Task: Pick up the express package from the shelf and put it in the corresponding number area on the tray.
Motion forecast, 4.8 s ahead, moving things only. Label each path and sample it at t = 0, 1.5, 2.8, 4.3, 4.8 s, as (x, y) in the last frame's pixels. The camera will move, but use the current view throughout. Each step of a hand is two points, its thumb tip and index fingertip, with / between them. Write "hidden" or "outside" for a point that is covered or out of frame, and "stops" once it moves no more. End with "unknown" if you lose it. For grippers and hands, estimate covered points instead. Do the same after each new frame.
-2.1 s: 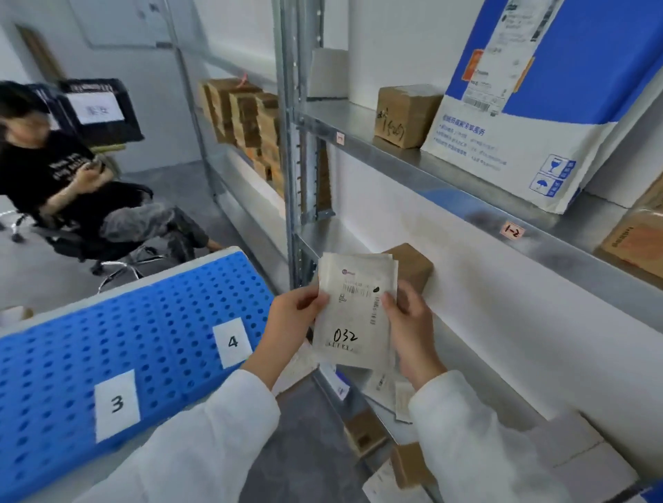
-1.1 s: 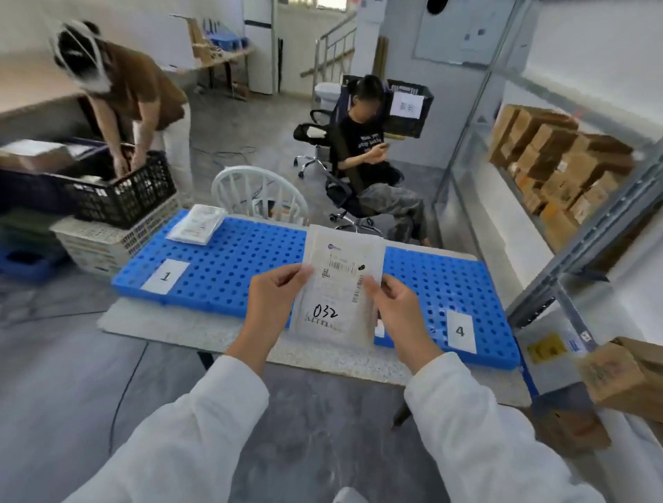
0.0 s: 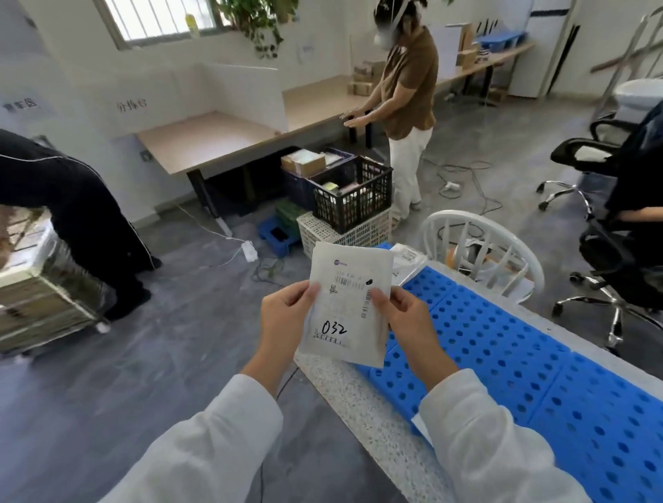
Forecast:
white mailers marked 032: (347, 303) (289, 243) (385, 225) (385, 249) (373, 235)
left hand: (318, 284)/(324, 282) (281, 225)/(283, 222) (371, 211)/(374, 218) (390, 227)/(394, 225) (395, 208)/(406, 199)
right hand: (373, 289)/(369, 289) (320, 248)/(322, 245) (404, 227)/(410, 228) (416, 244)/(430, 246) (411, 223)/(430, 222)

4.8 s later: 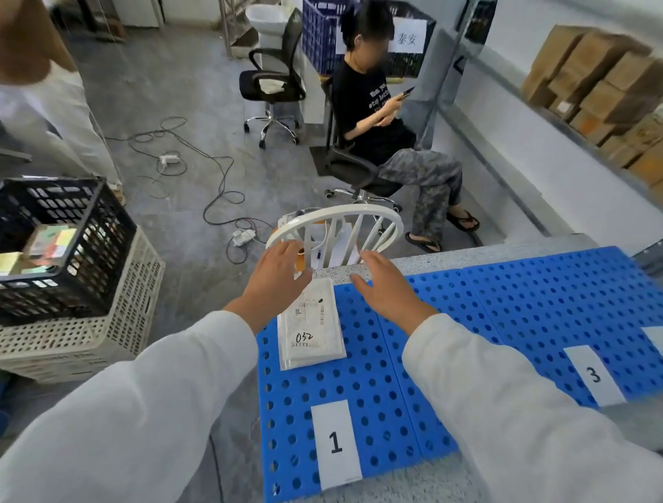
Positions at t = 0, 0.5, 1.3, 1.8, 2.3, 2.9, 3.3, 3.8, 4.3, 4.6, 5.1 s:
left hand: (309, 266)/(303, 241) (517, 287)/(506, 241) outside outside outside outside outside outside outside outside outside
right hand: (352, 273)/(361, 253) (533, 300)/(543, 260) outside outside outside outside outside outside outside outside outside

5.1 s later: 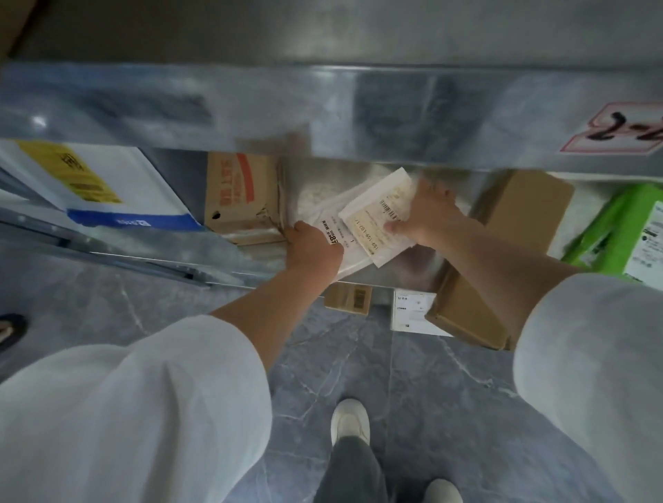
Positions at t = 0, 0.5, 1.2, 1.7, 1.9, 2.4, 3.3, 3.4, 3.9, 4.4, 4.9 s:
white plastic packets with beige label: (368, 223) (367, 254) (382, 291) hidden hidden hidden hidden hidden hidden hidden hidden
left hand: (335, 245)/(306, 232) (344, 250)/(329, 251) (312, 275)/(321, 309) unknown
right hand: (385, 226)/(424, 182) (376, 228)/(394, 212) (411, 266)/(427, 261) unknown

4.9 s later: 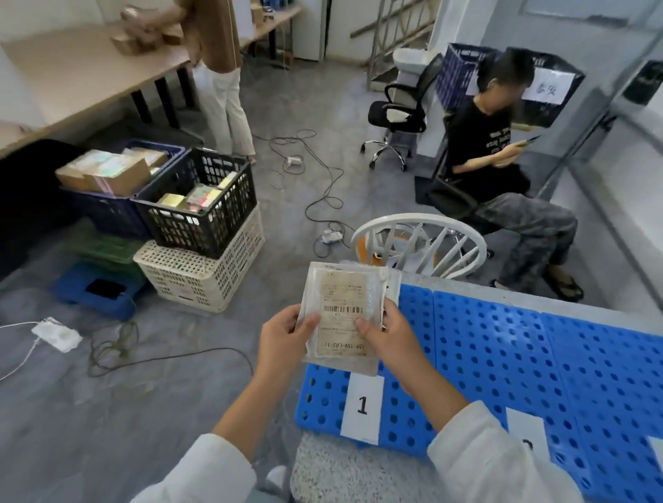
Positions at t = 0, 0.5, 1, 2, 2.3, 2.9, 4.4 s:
white plastic packets with beige label: (344, 315) (365, 286) (372, 296) (376, 304) stops
left hand: (315, 313)/(320, 308) (340, 280)/(341, 292) (354, 288)/(346, 298) (411, 250)/(416, 239) (479, 242)/(489, 222) outside unknown
right hand: (356, 316)/(362, 296) (375, 284)/(383, 273) (384, 295)/(393, 290) (430, 274)/(452, 258) (509, 275)/(550, 250) unknown

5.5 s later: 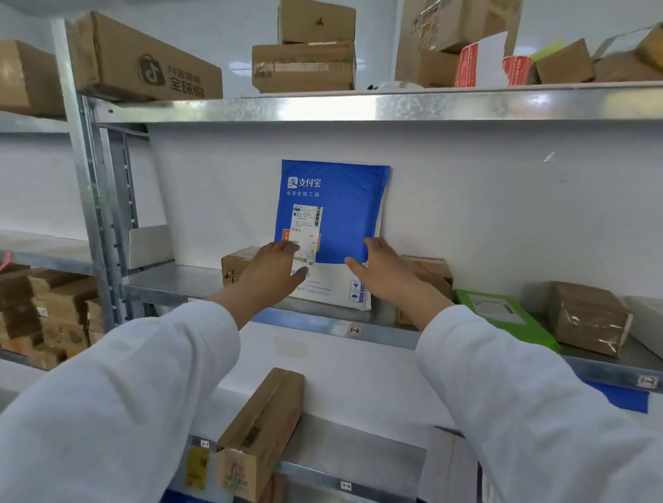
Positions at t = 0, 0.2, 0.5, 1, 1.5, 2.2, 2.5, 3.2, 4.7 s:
large blue and white Alipay envelope: (330, 233) (330, 233) (327, 233) (328, 227) (308, 248) outside outside hidden hidden
left hand: (306, 266)/(297, 244) (295, 252)/(290, 235) (291, 229)/(279, 223) (288, 225)/(282, 232) (255, 238)/(255, 248) outside unknown
right hand: (347, 255)/(362, 240) (341, 238)/(372, 215) (351, 235)/(388, 232) (344, 252)/(361, 243) (340, 257)/(348, 251) outside outside unknown

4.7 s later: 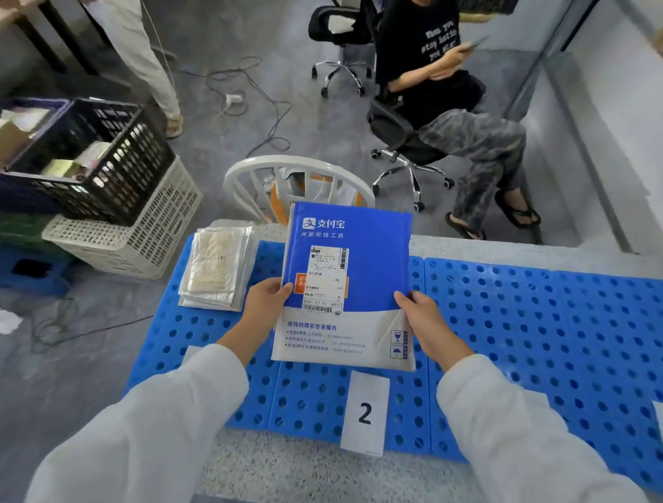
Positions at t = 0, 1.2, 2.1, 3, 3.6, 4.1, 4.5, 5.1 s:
large blue and white Alipay envelope: (346, 285) (351, 290) (270, 430) hidden hidden hidden hidden hidden
left hand: (290, 281)/(294, 286) (303, 281)/(308, 271) (447, 460)/(479, 362) unknown
right hand: (397, 290)/(392, 295) (395, 296)/(408, 283) outside unknown

